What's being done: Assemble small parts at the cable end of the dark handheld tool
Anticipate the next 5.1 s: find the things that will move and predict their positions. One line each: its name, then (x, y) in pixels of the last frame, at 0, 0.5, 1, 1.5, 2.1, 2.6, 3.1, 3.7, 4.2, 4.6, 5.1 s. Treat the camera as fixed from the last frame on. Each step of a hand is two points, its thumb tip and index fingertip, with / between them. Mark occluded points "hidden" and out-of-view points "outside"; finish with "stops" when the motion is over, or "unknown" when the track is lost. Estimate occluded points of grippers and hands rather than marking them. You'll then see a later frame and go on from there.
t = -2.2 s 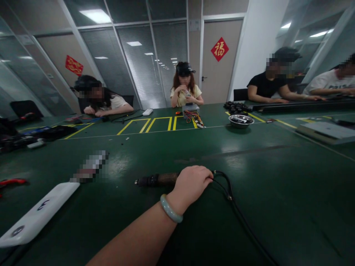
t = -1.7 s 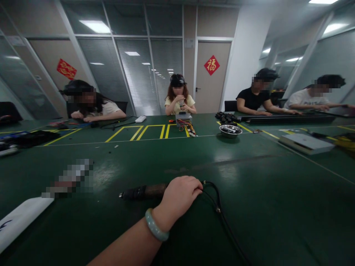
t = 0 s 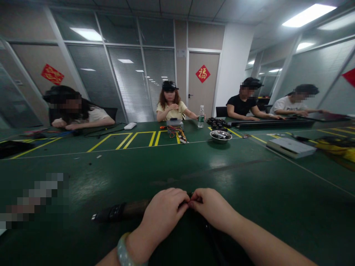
left hand: (186, 206)/(188, 204) (183, 204)/(186, 201) (184, 204)/(186, 201) (184, 203)/(184, 200) (184, 204)/(185, 201) (184, 203)/(185, 201) (182, 205)/(185, 202) (183, 204)/(185, 201) (183, 202)/(183, 199) (182, 204)/(185, 202) (181, 204)/(184, 202)

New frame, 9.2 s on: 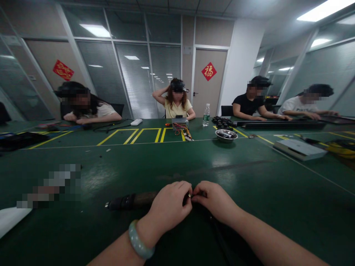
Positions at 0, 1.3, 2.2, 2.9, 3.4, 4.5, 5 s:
dark electric screwdriver with black cable: (149, 199) (149, 200) (148, 199) (149, 200) (150, 202) (227, 182) (260, 190)
left hand: (187, 200)/(190, 197) (190, 199)/(192, 198) (188, 200)/(192, 194) (188, 200)/(191, 197) (193, 203)/(193, 197) (148, 202)/(150, 190) (167, 209)/(164, 192)
right hand: (195, 198)/(194, 199) (196, 199)/(196, 193) (197, 195)/(196, 196) (196, 197)/(195, 197) (200, 197)/(194, 198) (267, 195)/(264, 198) unknown

